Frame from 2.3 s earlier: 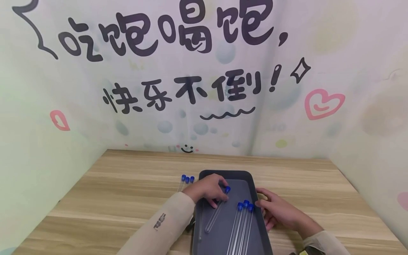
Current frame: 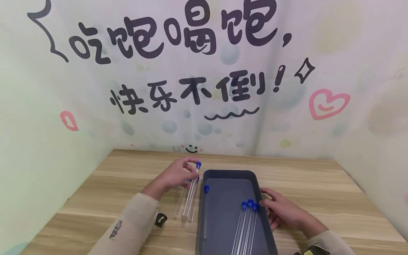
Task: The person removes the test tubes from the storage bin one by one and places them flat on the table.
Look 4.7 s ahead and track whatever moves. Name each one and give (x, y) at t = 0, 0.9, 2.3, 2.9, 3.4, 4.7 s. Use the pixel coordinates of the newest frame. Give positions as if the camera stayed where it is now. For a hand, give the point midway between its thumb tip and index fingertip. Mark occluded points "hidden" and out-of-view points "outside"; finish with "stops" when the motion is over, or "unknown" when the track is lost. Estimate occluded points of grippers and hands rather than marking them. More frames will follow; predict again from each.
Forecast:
clear test tube with blue cap: (191, 191) (177, 190) (169, 194) (170, 193) (171, 195) (176, 196)
left hand: (199, 169) (185, 172) (182, 177) stops

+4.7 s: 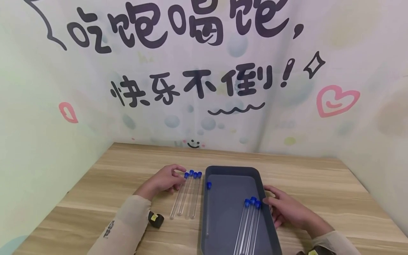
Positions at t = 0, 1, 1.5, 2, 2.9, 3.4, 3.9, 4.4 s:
clear test tube with blue cap: (208, 210) (208, 210) (208, 210) (208, 210) (208, 210) (213, 213) stops
left hand: (185, 176) (192, 172) (212, 167) (225, 170) (227, 174) (227, 176) (229, 180) (231, 185)

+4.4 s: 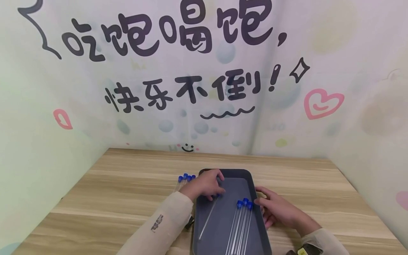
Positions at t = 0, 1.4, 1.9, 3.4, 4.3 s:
clear test tube with blue cap: (208, 216) (209, 214) (211, 214) (175, 193) (170, 196)
left hand: (223, 187) (222, 192) (223, 190) (184, 170) (177, 175)

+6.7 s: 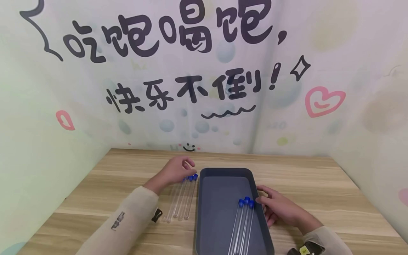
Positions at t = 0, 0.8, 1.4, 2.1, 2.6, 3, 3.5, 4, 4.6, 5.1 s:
left hand: (194, 169) (229, 182) (241, 195) (248, 192) (244, 191) (242, 194) (243, 200) (242, 205) stops

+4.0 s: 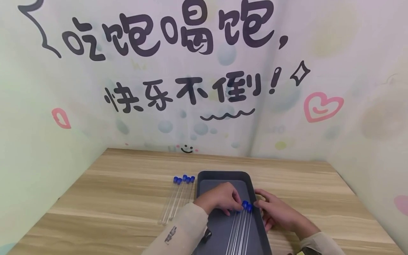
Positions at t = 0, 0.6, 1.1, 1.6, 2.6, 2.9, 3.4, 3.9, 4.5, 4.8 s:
clear test tube with blue cap: (232, 234) (228, 234) (226, 235) (226, 234) (226, 231) (227, 231) (229, 228) (234, 220) (229, 205) (224, 200)
left hand: (240, 209) (240, 210) (239, 208) (238, 212) (241, 208) (241, 208) (243, 206) (243, 194) (238, 179) (232, 175)

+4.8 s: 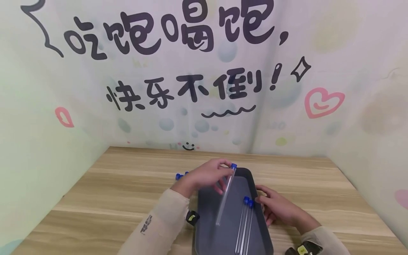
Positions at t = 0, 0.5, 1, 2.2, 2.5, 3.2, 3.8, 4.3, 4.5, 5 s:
clear test tube with blue cap: (226, 196) (206, 189) (189, 187) (168, 191) (166, 193) (165, 196) stops
left hand: (233, 171) (214, 165) (196, 166) (173, 172) (172, 174) (173, 180) (172, 179) (179, 170) (186, 171) (206, 174)

